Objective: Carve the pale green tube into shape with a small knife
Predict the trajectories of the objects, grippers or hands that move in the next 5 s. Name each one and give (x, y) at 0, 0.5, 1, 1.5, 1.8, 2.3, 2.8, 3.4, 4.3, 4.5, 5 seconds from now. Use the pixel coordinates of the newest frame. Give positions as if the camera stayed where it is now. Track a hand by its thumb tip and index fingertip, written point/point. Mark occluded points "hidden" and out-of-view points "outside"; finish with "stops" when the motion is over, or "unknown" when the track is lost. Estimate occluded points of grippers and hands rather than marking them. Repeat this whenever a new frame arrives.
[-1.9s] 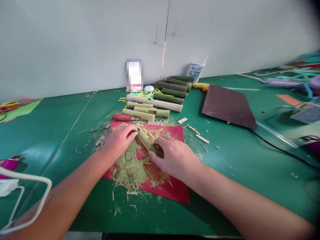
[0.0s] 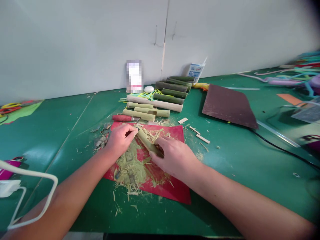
small gray scraping blade: (137, 129) (138, 130) (143, 136) (141, 134) (144, 138) (137, 127) (141, 132) (140, 132) (145, 141) (143, 139) (138, 130)
left hand: (137, 132)/(137, 133) (137, 131)/(141, 129) (140, 136)/(142, 135) (141, 137)/(142, 138) (141, 136)/(143, 137) (140, 135)/(140, 138) (143, 139)/(143, 141) (144, 140)/(144, 142) (140, 136)/(142, 136) (141, 136)/(141, 137) (138, 134)/(141, 134)

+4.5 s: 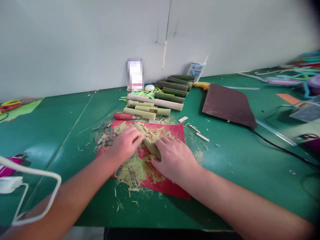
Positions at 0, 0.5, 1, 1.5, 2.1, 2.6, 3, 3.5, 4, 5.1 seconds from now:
small gray scraping blade: (143, 136) (139, 127) (140, 129) (139, 128) (139, 130) (139, 128) (142, 131) (142, 132) (136, 126) (146, 141)

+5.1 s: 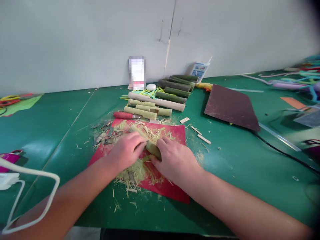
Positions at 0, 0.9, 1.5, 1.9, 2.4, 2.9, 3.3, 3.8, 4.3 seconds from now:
pale green bamboo tube with a notch: (148, 144) (146, 142) (144, 140) (138, 134) stops
small gray scraping blade: (146, 141) (138, 131) (148, 143) (139, 133) (133, 126) (135, 127) (133, 126) (136, 126) (137, 130)
left hand: (141, 139)/(143, 139) (139, 134)/(141, 135) (145, 143)/(148, 143) (138, 135)/(142, 134) (135, 131)/(137, 132) (135, 131)/(136, 132) (134, 127)/(135, 129) (134, 127)/(136, 130) (134, 131)/(137, 130)

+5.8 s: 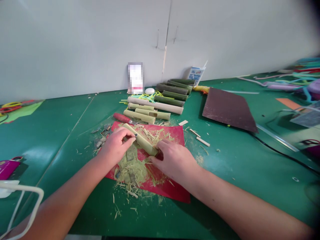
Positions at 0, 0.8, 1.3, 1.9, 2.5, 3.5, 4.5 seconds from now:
small gray scraping blade: (135, 137) (130, 132) (129, 128) (128, 128) (141, 140) (143, 143) (133, 131)
left hand: (134, 138)/(134, 138) (131, 133)/(132, 128) (129, 130)/(127, 129) (127, 128)/(129, 129) (137, 137)/(140, 138) (140, 141)/(143, 140) (138, 140)/(140, 140)

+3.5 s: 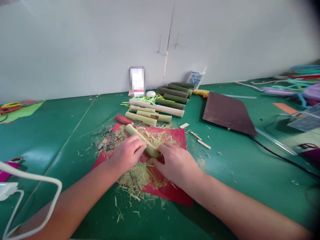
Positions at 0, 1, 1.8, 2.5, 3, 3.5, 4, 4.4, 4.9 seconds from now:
pale green bamboo tube with a notch: (142, 141) (143, 141) (143, 142) (146, 146) (147, 146) (148, 147) (142, 136) (144, 126) (140, 125)
small gray scraping blade: (146, 145) (136, 133) (149, 148) (144, 139) (140, 137) (143, 139) (122, 121) hidden hidden
left hand: (142, 142)/(145, 142) (141, 142)/(142, 142) (144, 146)/(148, 146) (142, 141)/(145, 140) (139, 137)/(139, 141) (141, 139)/(143, 141) (122, 125)/(123, 122) (145, 138)/(145, 131) (145, 141)/(145, 134)
right hand: (155, 158)/(162, 157) (155, 158)/(162, 158) (156, 158)/(160, 157) (155, 161)/(161, 160) (155, 159)/(161, 159) (156, 158)/(162, 159) (154, 153)/(156, 155) (154, 152)/(152, 147) (158, 146)/(157, 137)

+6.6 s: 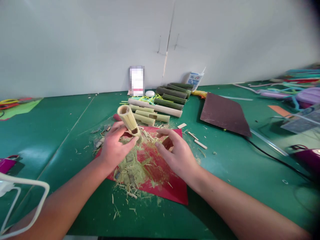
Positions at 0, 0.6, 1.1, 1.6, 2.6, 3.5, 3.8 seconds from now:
pale green bamboo tube with a notch: (131, 124) (148, 139) (149, 142) (147, 145) stops
small gray scraping blade: hidden hidden (130, 130) (141, 139) (135, 132) (140, 140) (133, 130)
left hand: (135, 137)/(135, 130) (134, 139)/(142, 127) (130, 132)/(133, 128) (137, 138)/(140, 139) (136, 135)/(136, 138) (138, 138)/(138, 140) (136, 135)/(136, 137)
right hand: (159, 144)/(158, 134) (153, 154)/(152, 134) (155, 152)/(158, 148) (154, 155)/(157, 154) stops

